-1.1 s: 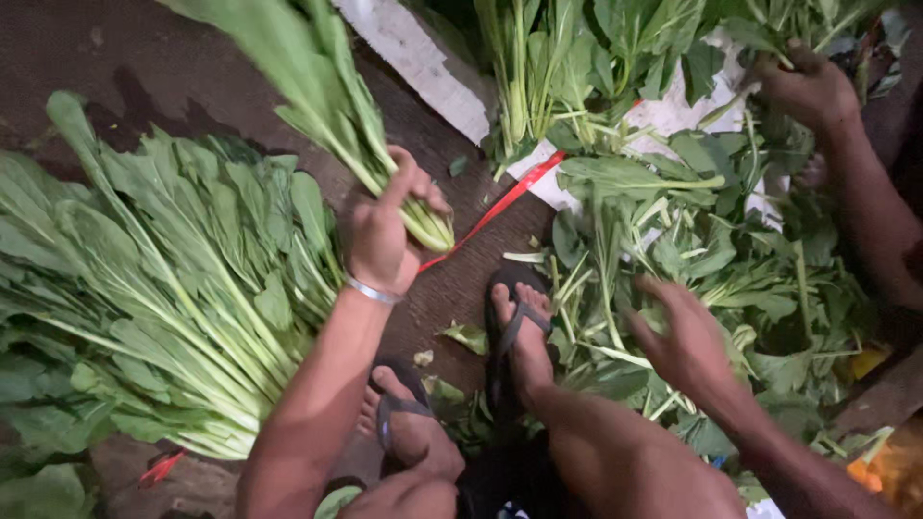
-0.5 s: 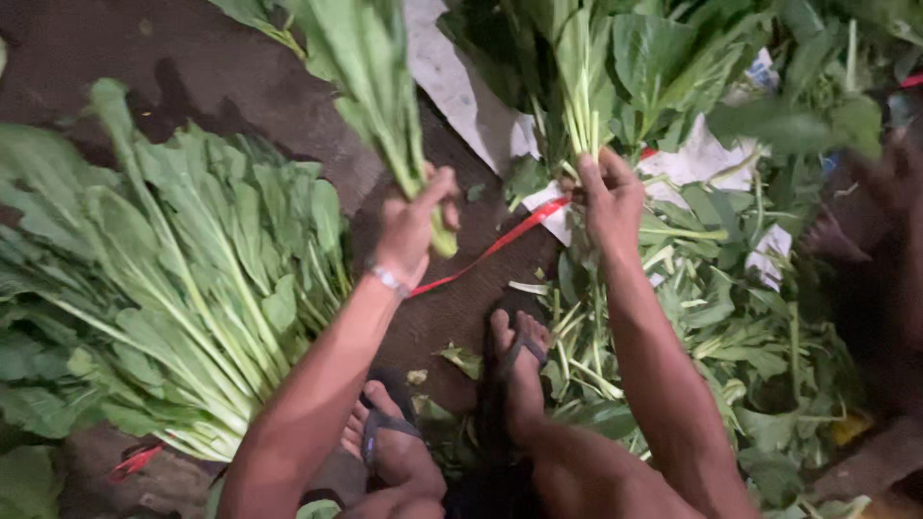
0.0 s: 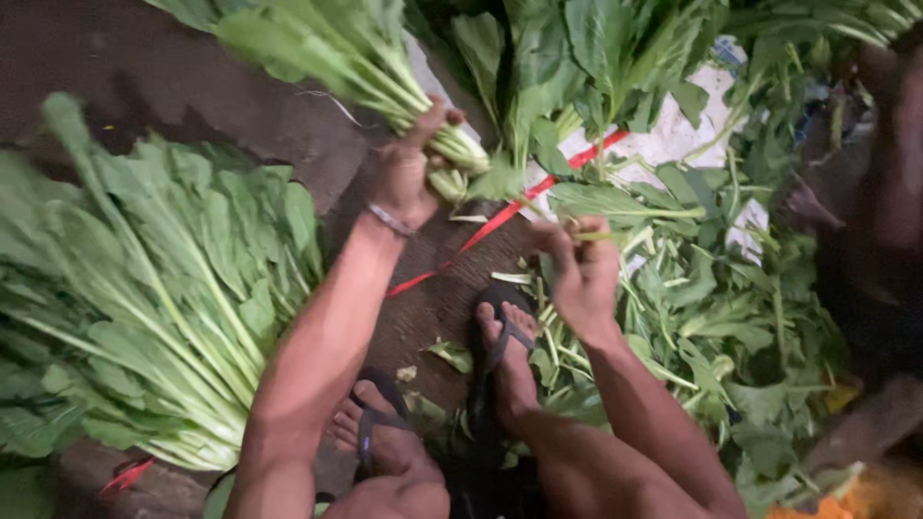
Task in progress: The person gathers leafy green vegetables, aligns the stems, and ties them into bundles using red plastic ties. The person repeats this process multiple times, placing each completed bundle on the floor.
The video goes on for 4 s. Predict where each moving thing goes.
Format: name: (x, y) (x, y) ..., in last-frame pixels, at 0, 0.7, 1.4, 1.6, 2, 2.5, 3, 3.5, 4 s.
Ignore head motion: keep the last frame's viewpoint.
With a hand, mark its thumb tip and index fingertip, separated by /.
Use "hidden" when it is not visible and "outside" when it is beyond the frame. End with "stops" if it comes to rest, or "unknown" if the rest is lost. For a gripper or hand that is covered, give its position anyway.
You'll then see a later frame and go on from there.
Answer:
bunch of leafy greens with aligned pale stems: (368, 79) (360, 112) (300, 106) (342, 123) (243, 247) (323, 139) (306, 144) (297, 137) (430, 149)
dark leafy green stalk: (534, 79) (534, 79) (534, 79) (534, 79) (534, 79) (508, 99) (669, 299) hidden hidden
small leafy green plant: hidden hidden hidden hidden hidden hidden (480, 115) (471, 108) (495, 148)
left hand: (446, 116)/(454, 107) (460, 198)/(461, 153) (353, 163)/(377, 122) (379, 194)/(407, 149) (439, 258)/(412, 226) (408, 209)/(379, 204) (385, 193)/(349, 180) (383, 201)/(348, 192) (490, 220)/(486, 207)
right hand: (549, 223)/(557, 218) (473, 223)/(484, 216) (689, 330)/(664, 317) (500, 295)/(507, 246) (447, 214)/(383, 210) (473, 170)/(503, 139) (714, 335)/(731, 301) (486, 170)/(506, 143) (511, 242)/(500, 227)

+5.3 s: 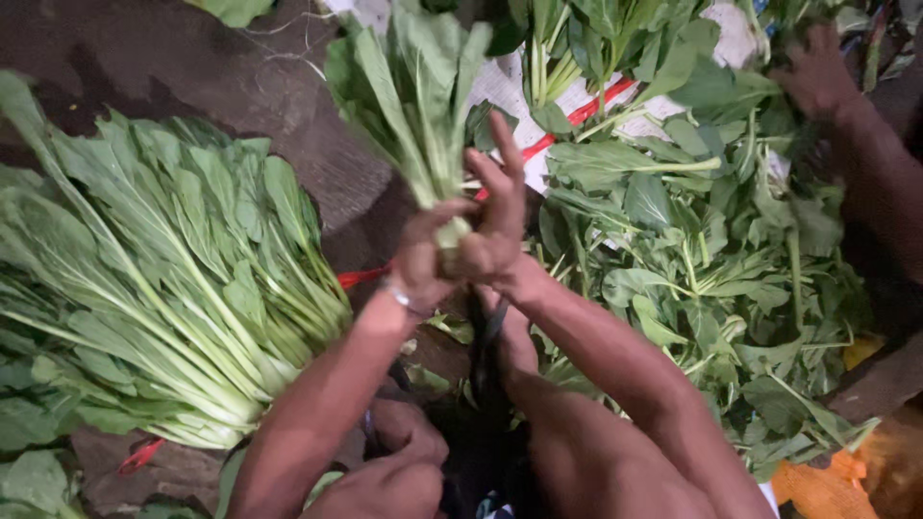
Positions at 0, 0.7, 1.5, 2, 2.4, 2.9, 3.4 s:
bunch of leafy greens with aligned pale stems: (421, 130) (296, 115) (413, 136) (385, 121) (343, 119) (353, 129) (325, 115)
leafy green plant with thin stems: (551, 50) (544, 12) hidden hidden hidden hidden hidden
broad-leafed green plant: hidden (598, 22) (598, 22) (598, 22) (598, 22) (598, 22) (692, 14)
left hand: (449, 199)/(457, 171) (379, 170)/(371, 161) (449, 198)/(458, 197) (425, 201)/(451, 180) (419, 186)/(433, 167) (382, 179)/(407, 168) (376, 189)/(388, 151)
right hand: (472, 236)/(501, 157) (517, 74)/(543, 62) (471, 245)/(492, 246) (552, 249)/(540, 236) (471, 224)/(478, 221) (548, 131)/(555, 130) (650, 86)/(610, 69)

